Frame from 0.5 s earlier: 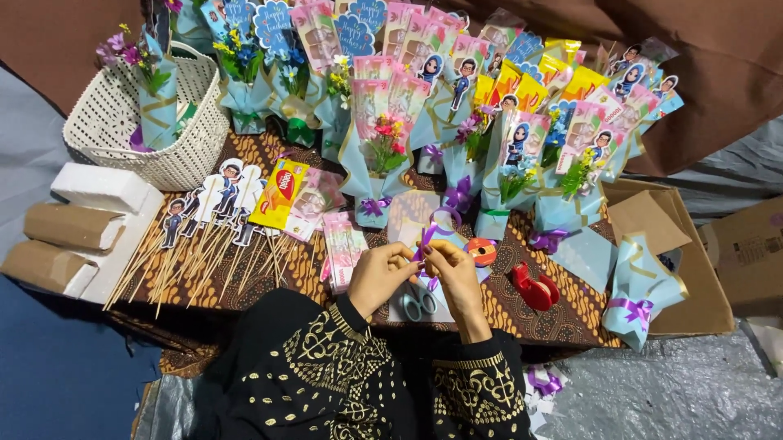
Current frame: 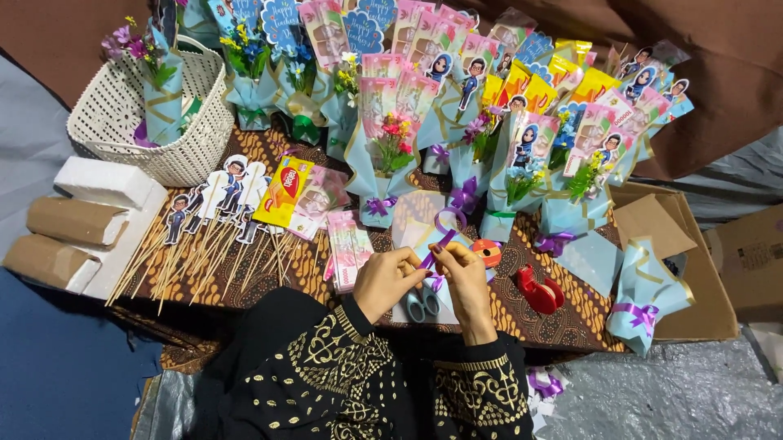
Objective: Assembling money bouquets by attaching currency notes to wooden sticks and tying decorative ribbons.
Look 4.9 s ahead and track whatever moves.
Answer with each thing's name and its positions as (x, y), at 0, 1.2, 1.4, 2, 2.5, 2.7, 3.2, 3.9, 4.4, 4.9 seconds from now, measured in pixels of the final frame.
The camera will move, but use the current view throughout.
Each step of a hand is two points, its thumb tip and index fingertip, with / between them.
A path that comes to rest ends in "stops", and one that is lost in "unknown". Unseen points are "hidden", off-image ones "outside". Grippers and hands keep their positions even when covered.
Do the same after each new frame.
purple pull-bow ribbon: (434, 254) (437, 259) (438, 261) (414, 250) (420, 243) (419, 244) (417, 249) (419, 244) stops
left hand: (424, 274)/(417, 272) (423, 274)/(422, 276) (420, 275)/(422, 275) (402, 235)/(407, 238) (405, 237)/(406, 236) (401, 233)/(402, 235) (408, 241)/(407, 243) (411, 259)/(413, 256) (410, 251)/(415, 248) (418, 259)/(416, 254)
right hand: (436, 249)/(433, 251) (454, 243)/(457, 242) (460, 240)/(457, 242) (424, 260)/(415, 238) (437, 250)/(430, 241) (441, 249)/(435, 243) (429, 254)/(420, 250) (423, 255)/(422, 253) (432, 252)/(432, 251) (428, 252)/(430, 245)

